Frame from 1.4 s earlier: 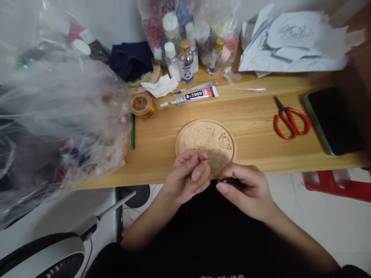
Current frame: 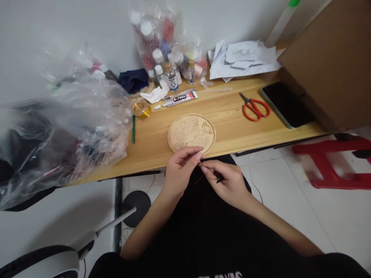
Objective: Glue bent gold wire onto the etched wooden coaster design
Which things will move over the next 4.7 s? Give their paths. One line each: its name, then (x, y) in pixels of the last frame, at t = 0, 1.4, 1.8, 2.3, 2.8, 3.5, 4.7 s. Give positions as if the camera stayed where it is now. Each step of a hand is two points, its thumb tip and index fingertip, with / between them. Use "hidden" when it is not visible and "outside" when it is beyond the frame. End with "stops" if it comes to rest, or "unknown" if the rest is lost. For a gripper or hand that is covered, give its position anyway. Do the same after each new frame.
black tweezers: (217, 175) (235, 136) (229, 138) (218, 140) (217, 139) (217, 137) (220, 129)
thin gold wire piece: (201, 171) (218, 127) (213, 129) (207, 133) stops
left hand: (203, 154)/(202, 149) (180, 162)/(189, 156) (183, 154)/(188, 153) (186, 129)/(188, 127) (186, 129)/(188, 128) (188, 131)/(190, 130) (187, 123)/(189, 122)
right hand: (205, 169)/(199, 169) (227, 130)/(222, 133) (225, 132)/(219, 134) (213, 137)/(208, 137) (213, 138)/(206, 137) (210, 137)/(208, 139) (206, 131)/(208, 137)

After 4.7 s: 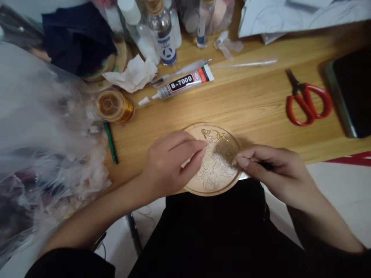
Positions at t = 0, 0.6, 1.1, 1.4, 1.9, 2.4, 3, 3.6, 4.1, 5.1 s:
black tweezers: (264, 164) (255, 187) (347, 160) outside (277, 185) (270, 185) (264, 185) (260, 187) (258, 188) (287, 137)
thin gold wire piece: (231, 162) (225, 154) (290, 144) (317, 147) (245, 159) (242, 162) (239, 161) (236, 163) (235, 164) (238, 161)
left hand: (204, 149)/(207, 146) (231, 153)/(225, 180) (260, 135)/(258, 139) (214, 157)/(220, 153) (196, 154)/(199, 149) (195, 152)/(201, 147) (196, 152)/(201, 146) (194, 142)/(202, 135) (201, 144)/(206, 143) (199, 143)/(203, 138)
right hand: (236, 161)/(236, 168) (233, 179)/(230, 178) (298, 150)/(297, 146) (322, 153)/(322, 148) (255, 165)/(249, 166) (251, 169)/(244, 165) (249, 168)/(241, 160) (246, 171)/(237, 160) (245, 171)/(234, 163) (264, 146)/(290, 120)

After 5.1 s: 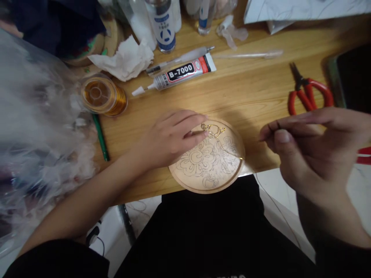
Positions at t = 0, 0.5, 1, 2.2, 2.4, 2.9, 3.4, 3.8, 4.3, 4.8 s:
black tweezers: (296, 133) (281, 142) (241, 148) (239, 149) (239, 149) (237, 152) (235, 154) (242, 154) stops
left hand: (199, 139)/(203, 134) (200, 139)/(204, 135) (203, 137)/(204, 133) (204, 134)/(204, 137) (205, 134)/(202, 137) (203, 139)/(201, 134) (202, 139)/(202, 134) (201, 137)/(203, 136) (201, 143)/(207, 133) (194, 137)/(204, 134)
right hand: (268, 143)/(303, 114) (237, 140)/(232, 119) (220, 149)/(215, 141) (218, 148)/(214, 142) (217, 149)/(214, 142) (217, 149)/(213, 143) (217, 149)/(212, 141) (220, 151)/(219, 139) stops

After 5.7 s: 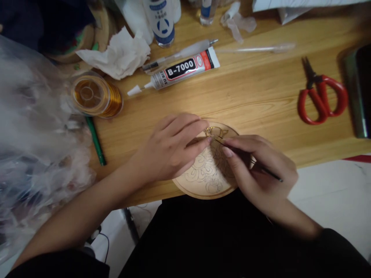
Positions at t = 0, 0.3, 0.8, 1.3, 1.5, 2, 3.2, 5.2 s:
black tweezers: (250, 160) (247, 154) (245, 151) (246, 146) (248, 141) (248, 141) (246, 148) (256, 159)
thin gold wire piece: hidden hidden hidden (237, 161) (234, 161) (236, 157) (237, 171) (219, 147)
left hand: (196, 149)/(208, 141) (200, 146)/(207, 139) (205, 142)/(208, 136) (205, 143)/(208, 137) (207, 139)/(209, 136) (206, 140)/(211, 136) (205, 144)/(209, 137) (193, 144)/(207, 141)
right hand: (224, 155)/(224, 142) (222, 151)/(217, 142) (219, 149)/(214, 142) (222, 149)/(213, 141) (226, 147)/(214, 143) (225, 146)/(215, 141) (223, 149)/(216, 141) (227, 154)/(229, 141)

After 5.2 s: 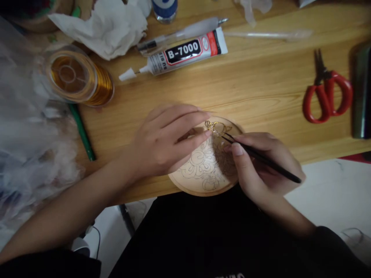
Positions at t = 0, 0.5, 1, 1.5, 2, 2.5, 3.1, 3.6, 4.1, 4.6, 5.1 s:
round etched wooden coaster: (206, 155) (206, 155) (206, 155) (206, 155) (206, 155) (206, 155) (206, 155) (206, 155) (206, 155) (209, 154) (216, 154)
black tweezers: (262, 158) (246, 156) (249, 159) (243, 160) (242, 163) (239, 164) (240, 153) (235, 152) stops
thin gold wire piece: (222, 144) (221, 148) (225, 149) (222, 148) (220, 150) (218, 148) (219, 139) (216, 136) (217, 135) (215, 137) (219, 139)
left hand: (194, 140)/(209, 137) (195, 142)/(213, 138) (194, 146)/(210, 145) (191, 140)/(207, 140) (197, 138)/(199, 136) (208, 167)/(208, 150) (209, 169)/(213, 149) (212, 168)/(211, 149) (207, 164)/(208, 141) (212, 165)/(204, 149) (206, 156)/(201, 153)
right hand: (229, 152)/(235, 139) (224, 155)/(222, 145) (229, 154)/(227, 149) (231, 156)/(224, 152) (231, 157)/(223, 152) (229, 156)/(220, 152) (228, 150)/(222, 140) (227, 149)/(221, 133) (225, 148)/(222, 133) (226, 147)/(221, 132) (228, 144)/(221, 142)

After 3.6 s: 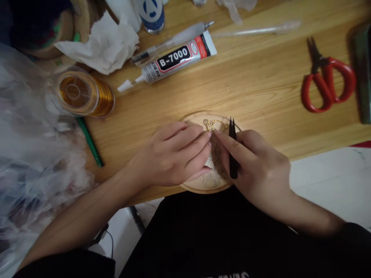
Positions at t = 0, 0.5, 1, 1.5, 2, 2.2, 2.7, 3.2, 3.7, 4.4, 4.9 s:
black tweezers: (233, 149) (231, 149) (232, 148) (231, 148) (237, 146) (235, 145) (229, 147) (229, 147) (229, 145) (228, 143) (233, 140)
left hand: (211, 166)/(209, 148) (206, 163)/(205, 140) (212, 164)/(202, 148) (204, 155)/(199, 153) (197, 151)/(195, 151) (197, 151)/(195, 151) (201, 156)/(196, 159) (196, 155)/(199, 157) (211, 163)/(206, 143) (211, 164)/(204, 132) (213, 167)/(202, 131)
right hand: (225, 146)/(218, 132) (224, 146)/(219, 131) (224, 145)/(218, 131) (225, 141)/(218, 141) (229, 142)/(219, 141) (228, 142)/(216, 141) (223, 142)/(212, 141) (222, 142)/(212, 142) (223, 140)/(214, 141) (223, 140)/(213, 140) (223, 139)/(218, 136)

